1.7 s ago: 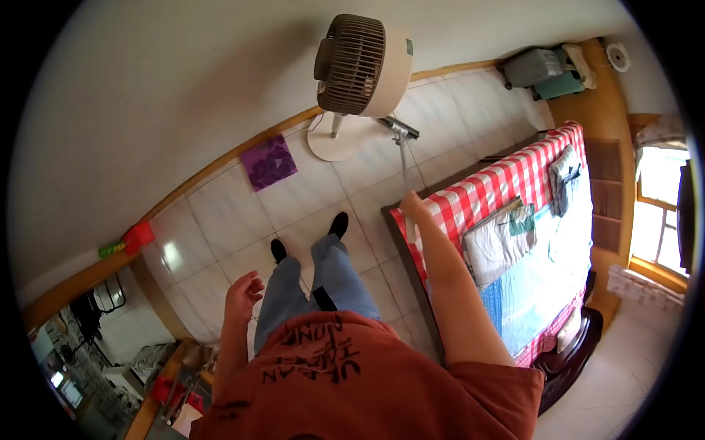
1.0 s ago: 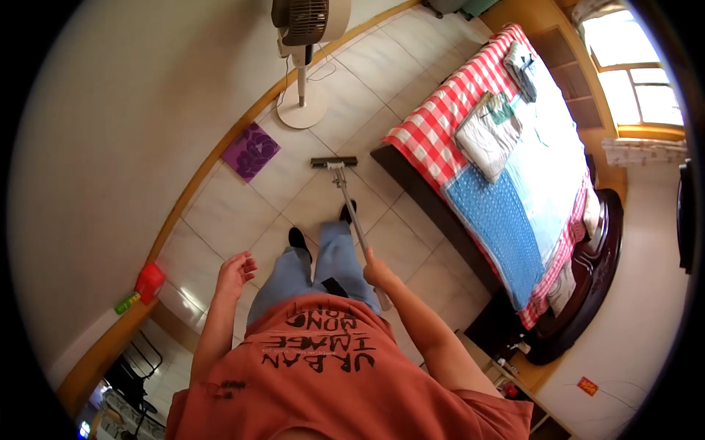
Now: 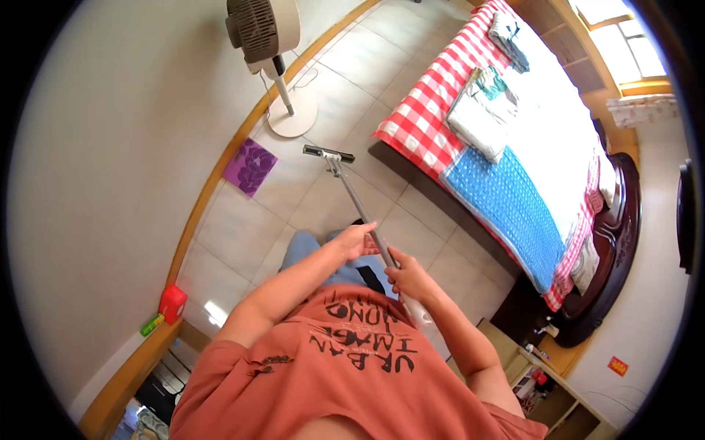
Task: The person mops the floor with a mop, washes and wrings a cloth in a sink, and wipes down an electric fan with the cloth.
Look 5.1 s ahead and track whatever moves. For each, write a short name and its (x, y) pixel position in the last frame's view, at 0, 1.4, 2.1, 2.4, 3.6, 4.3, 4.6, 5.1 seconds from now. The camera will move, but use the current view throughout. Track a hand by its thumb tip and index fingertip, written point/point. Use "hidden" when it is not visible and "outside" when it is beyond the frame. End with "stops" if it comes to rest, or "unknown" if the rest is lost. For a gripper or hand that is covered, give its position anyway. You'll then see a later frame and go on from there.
sponge mop with gray handle: (360, 209) (347, 75) (354, 181) (350, 239) (387, 333) (367, 329) (343, 347) (292, 371)
left hand: (375, 223)/(380, 231) (349, 87)/(350, 91) (356, 195)/(357, 202) (353, 252)/(353, 260) (379, 333)/(378, 338) (357, 332)/(353, 336) (329, 352)/(326, 354) (279, 369)/(275, 373)
right hand: (387, 269)/(387, 245) (348, 90)/(350, 95) (361, 228)/(363, 225) (357, 298)/(359, 291) (375, 382)/(378, 371) (348, 376)/(350, 366) (316, 392)/(319, 383) (261, 406)/(264, 398)

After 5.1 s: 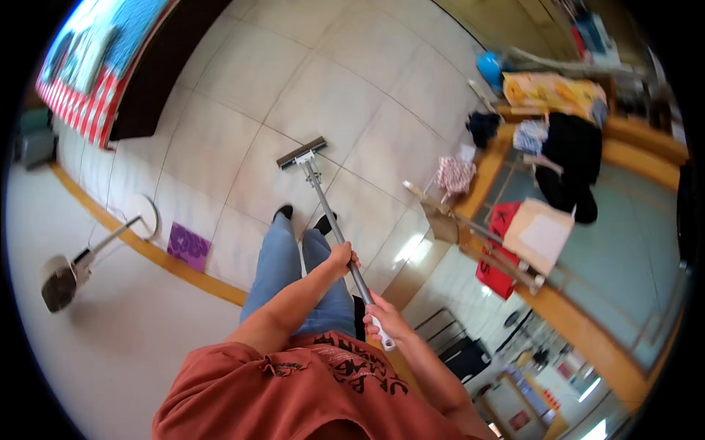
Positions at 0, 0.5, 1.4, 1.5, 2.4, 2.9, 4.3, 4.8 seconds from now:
sponge mop with gray handle: (335, 228) (355, 287) (420, 376) (428, 384) (497, 381) (516, 376) (529, 375) (512, 379)
left hand: (348, 241)/(352, 248) (353, 302)/(355, 310) (416, 370)/(411, 372) (423, 377)/(417, 380) (480, 379)/(480, 379) (503, 371)/(503, 370) (521, 372)/(520, 373) (506, 377)/(507, 377)
right hand: (368, 305)/(369, 287) (365, 363)/(364, 350) (412, 410)/(414, 400) (419, 418)/(421, 409) (491, 413)/(494, 407) (516, 397)/(516, 392) (531, 384)/(532, 380) (521, 383)/(518, 382)

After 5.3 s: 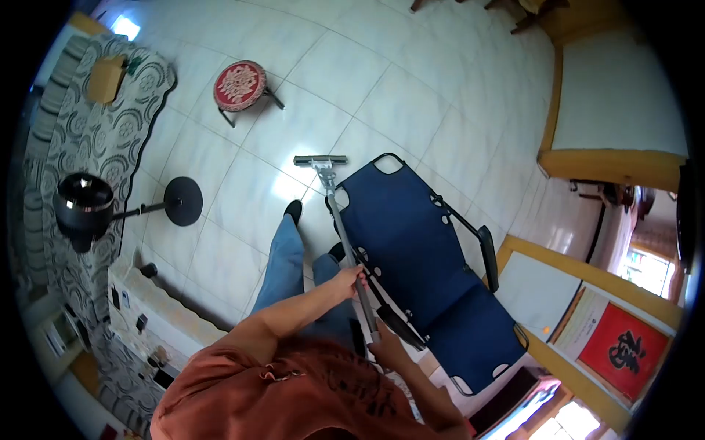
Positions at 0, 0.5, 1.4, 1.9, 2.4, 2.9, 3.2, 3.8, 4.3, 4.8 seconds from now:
sponge mop with gray handle: (347, 247) (339, 208) (335, 221) (343, 198) (345, 207) (370, 88) (365, 36) outside outside outside
left hand: (361, 260)/(361, 270) (347, 230)/(344, 238) (344, 250)/(341, 254) (349, 228)/(346, 233) (349, 233)/(345, 235) (372, 110)/(368, 112) (365, 59)/(360, 61) (347, 5)/(340, 16) unknown
right hand: (372, 341)/(376, 314) (344, 297)/(353, 275) (340, 317)/(344, 297) (345, 297)/(349, 276) (343, 295)/(353, 274) (357, 136)/(366, 129) (350, 84)/(362, 75) (362, 10)/(363, 8) outside outside

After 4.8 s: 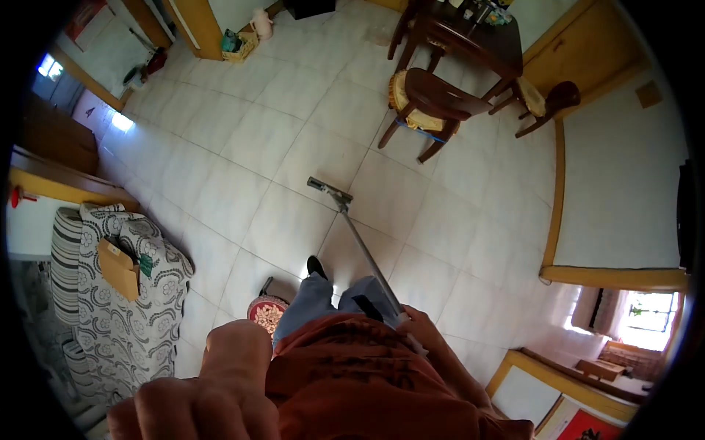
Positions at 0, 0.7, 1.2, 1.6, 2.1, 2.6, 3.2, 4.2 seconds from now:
sponge mop with gray handle: (372, 264) (471, 204) (488, 170) (501, 160) (501, 150) (498, 140) (483, 113) (474, 132)
wooden chair with yellow cushion: (425, 106) (425, 106) (425, 106) (428, 111) (422, 109) (394, 111) (349, 114) (353, 112)
right hand: (399, 325)/(391, 310) (488, 261)/(479, 254) (492, 204)/(486, 205) (502, 186)/(499, 188) (507, 177)/(503, 179) (508, 166)/(507, 167) (498, 138)/(494, 138) (511, 156)/(502, 151)

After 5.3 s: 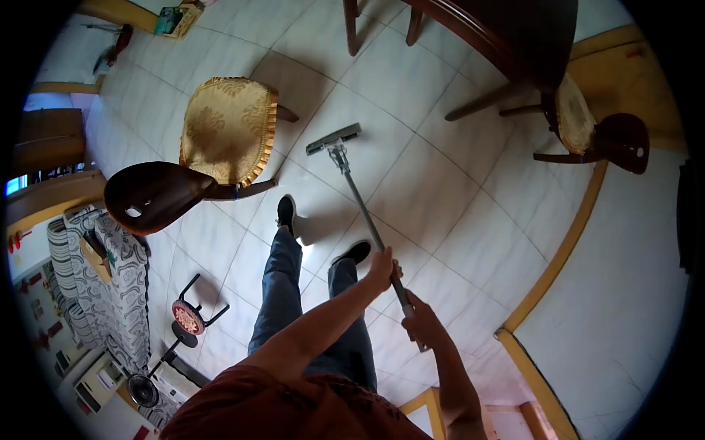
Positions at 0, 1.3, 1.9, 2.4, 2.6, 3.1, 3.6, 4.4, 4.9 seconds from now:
sponge mop with gray handle: (369, 222) (368, 198) (367, 269) (298, 342) (229, 344) (117, 314) (69, 253) (66, 198) (71, 174)
left hand: (388, 242)/(391, 251) (380, 209)/(381, 220) (383, 283)/(385, 295) (346, 337)/(350, 338) (272, 363)/(280, 357) (130, 310)/(133, 309) (76, 240)/(77, 241) (74, 188)/(74, 189) (78, 167)/(78, 167)
right hand: (404, 320)/(403, 289) (393, 289)/(395, 254) (383, 361)/(384, 335) (330, 414)/(331, 407) (264, 409)/(264, 392) (120, 359)/(125, 345) (57, 263)/(63, 259) (55, 201)/(61, 194) (62, 169)/(68, 166)

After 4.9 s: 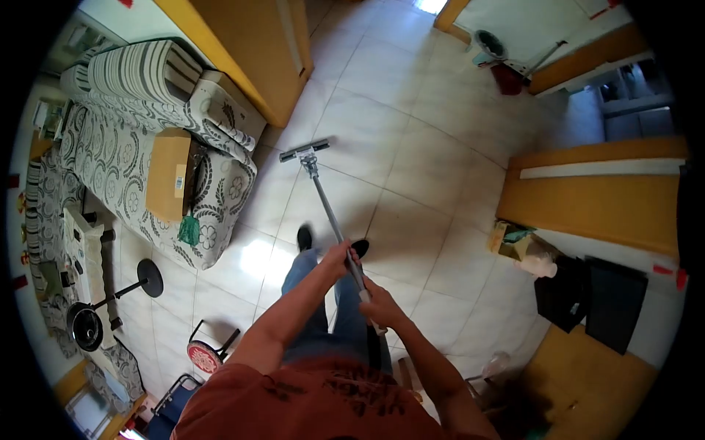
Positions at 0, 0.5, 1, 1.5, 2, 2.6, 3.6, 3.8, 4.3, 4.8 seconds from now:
sponge mop with gray handle: (334, 223) (338, 173) (336, 162) (403, 207) (493, 232) (456, 17) outside outside outside outside
left hand: (348, 234)/(349, 245) (349, 192)/(352, 199) (344, 174)/(345, 181) (414, 227)/(420, 237) (497, 259)/(496, 266) (473, 46)/(469, 52) outside outside outside outside
right hand: (361, 302)/(363, 273) (371, 235)/(363, 217) (371, 218)/(366, 196) (444, 275)/(436, 257) (511, 302)/(505, 293) (489, 36)/(478, 36) outside outside outside outside

